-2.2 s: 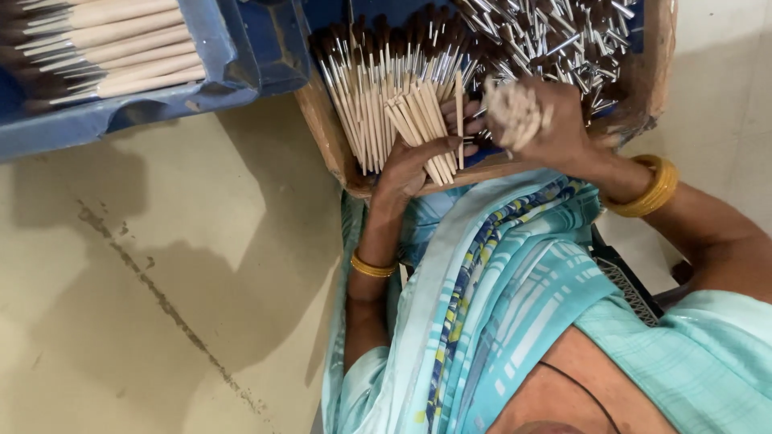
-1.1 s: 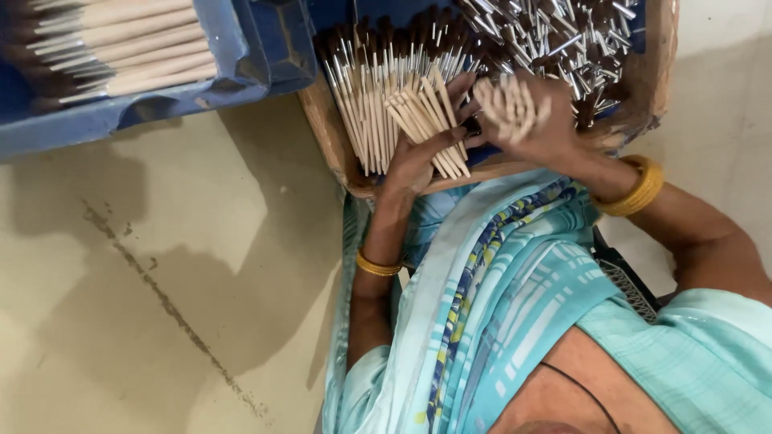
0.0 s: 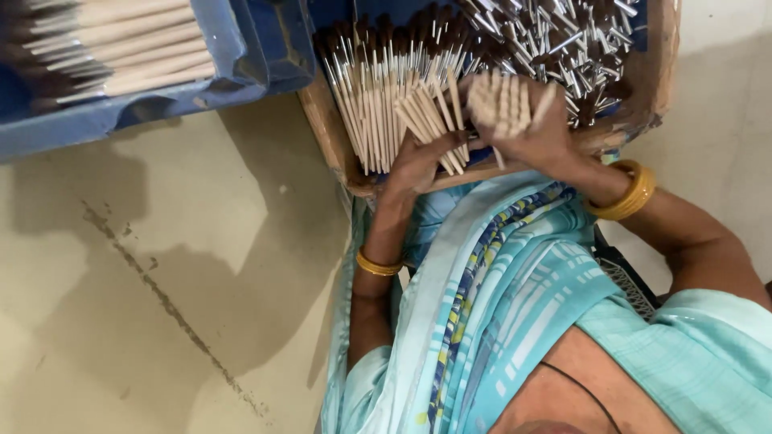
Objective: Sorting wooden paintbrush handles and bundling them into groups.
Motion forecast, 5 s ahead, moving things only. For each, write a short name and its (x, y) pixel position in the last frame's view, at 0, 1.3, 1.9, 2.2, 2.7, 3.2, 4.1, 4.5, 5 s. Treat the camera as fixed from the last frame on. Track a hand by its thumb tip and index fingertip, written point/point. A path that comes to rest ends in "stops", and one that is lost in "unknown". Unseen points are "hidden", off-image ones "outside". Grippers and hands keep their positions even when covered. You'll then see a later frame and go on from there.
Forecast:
large bundle of wooden handles: (507, 108) (516, 99) (510, 100) (482, 165) (485, 140) (495, 143) (486, 99) (511, 86) outside
small bunch of wooden handles: (434, 124) (433, 129) (435, 129) (427, 119) (420, 133) (423, 127) hidden hidden hidden
left hand: (461, 137)/(464, 93) (459, 135)/(454, 80) (450, 141)/(466, 91) (447, 151)/(478, 86) (450, 143)/(457, 90) (456, 125)/(463, 84) (464, 141)/(462, 91) (490, 143)/(476, 72) outside
right hand: (470, 132)/(476, 102) (486, 130)/(483, 93) (494, 141)/(481, 103) (479, 157)/(465, 143) (486, 138)/(462, 138) (500, 128)/(478, 127) (461, 133)/(466, 98) (485, 120)/(492, 73) outside

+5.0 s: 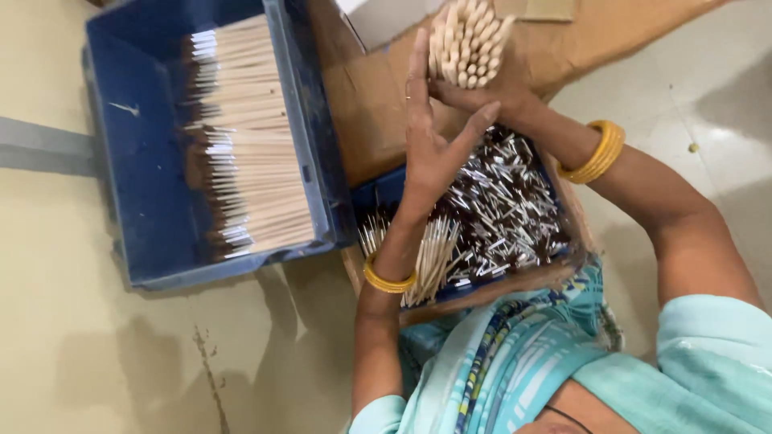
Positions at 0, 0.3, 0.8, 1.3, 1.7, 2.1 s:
large bundle of wooden handles: (468, 46) (452, 77) (441, 82) (414, 92) (488, 158) (478, 74)
left hand: (497, 109)/(425, 40) (484, 99)/(436, 4) (481, 85)/(413, 12) (453, 94)/(410, 35) (511, 139)/(500, 108) (414, 46)/(368, 31)
right hand: (439, 96)/(440, 54) (443, 101)/(427, 61) (439, 145)/(415, 102) (420, 133)/(403, 79) (466, 233)/(452, 215) (449, 99)/(468, 77)

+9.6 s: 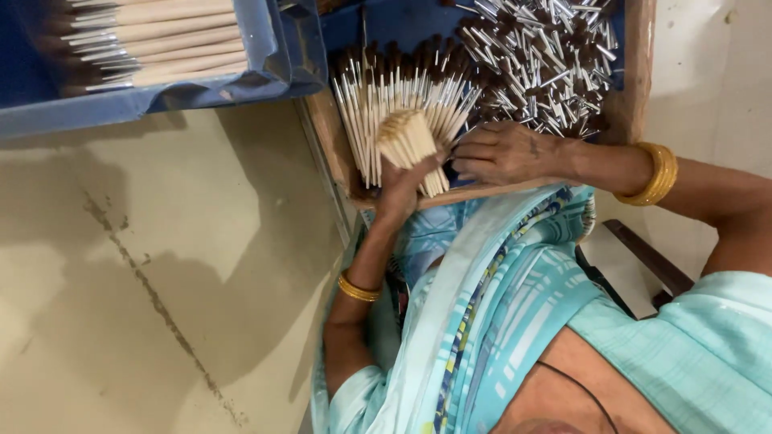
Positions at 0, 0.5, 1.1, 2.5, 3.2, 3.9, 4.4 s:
large bundle of wooden handles: (413, 149) (424, 129) (402, 127) (380, 138) (412, 138) (387, 141) (404, 127)
left hand: (437, 158)/(429, 140) (450, 157)/(446, 134) (428, 150)/(428, 140) (413, 150)/(402, 132) (447, 161)/(444, 150) (418, 155)/(403, 139) (437, 146)/(436, 139)
right hand: (466, 177)/(453, 160) (484, 48)/(474, 41) (478, 45)/(475, 49) unknown

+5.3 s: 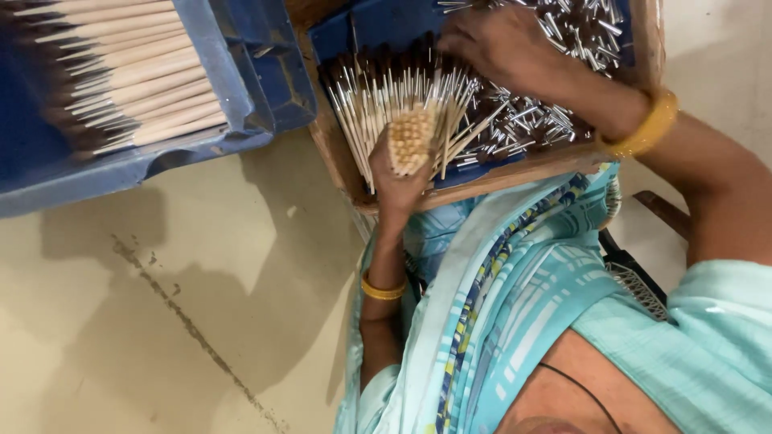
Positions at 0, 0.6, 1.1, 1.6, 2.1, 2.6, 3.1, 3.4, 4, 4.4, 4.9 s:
large bundle of wooden handles: (410, 141) (382, 137) (418, 143) (386, 141) (392, 140) (426, 150) (379, 149) (383, 141) (421, 153) (378, 144) (388, 143)
brush head with metal ferrule: hidden (444, 73) (436, 89) hidden hidden hidden hidden hidden hidden hidden hidden
brush head with metal ferrule: hidden hidden hidden hidden (452, 73) (439, 87) hidden hidden hidden hidden hidden
left hand: (434, 149)/(418, 128) (421, 146)/(414, 129) (432, 148)/(417, 131) (418, 147)/(404, 131) (429, 150)/(421, 131) (429, 155)/(417, 132) (411, 154)/(401, 143) (421, 149)/(418, 134) (428, 154)/(414, 133) (412, 150)/(399, 140) (429, 152)/(423, 135)
right hand: (448, 47)/(462, 38) (450, 54)/(445, 61) (437, 76)/(440, 80) (446, 12)/(444, 12) (456, 59)/(454, 64) (455, 58)/(454, 65) unknown

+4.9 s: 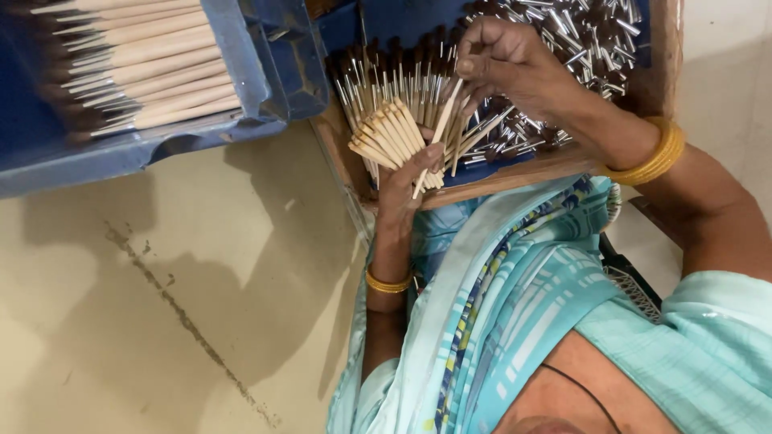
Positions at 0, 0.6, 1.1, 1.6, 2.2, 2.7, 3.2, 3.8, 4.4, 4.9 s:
large bundle of wooden handles: (392, 140) (385, 150) (402, 148) (382, 133) (403, 132) (417, 148) (380, 136) (401, 130) (385, 145) (375, 147)
brush head with metal ferrule: (462, 77) (445, 99) hidden hidden hidden hidden hidden hidden hidden hidden
left hand: (433, 150)/(428, 134) (432, 156)/(421, 140) (423, 156)/(406, 135) (421, 143)/(409, 126) (439, 145)/(435, 128) (428, 153)/(417, 133) (417, 144)/(404, 128) (437, 135)/(428, 120) (411, 155)/(399, 144) (411, 149)/(395, 136)
right hand: (463, 65)/(463, 67) (451, 87)/(448, 84) (494, 32)/(479, 24) (474, 18)/(477, 3) (473, 69)/(467, 72) (452, 57)/(458, 55) unknown

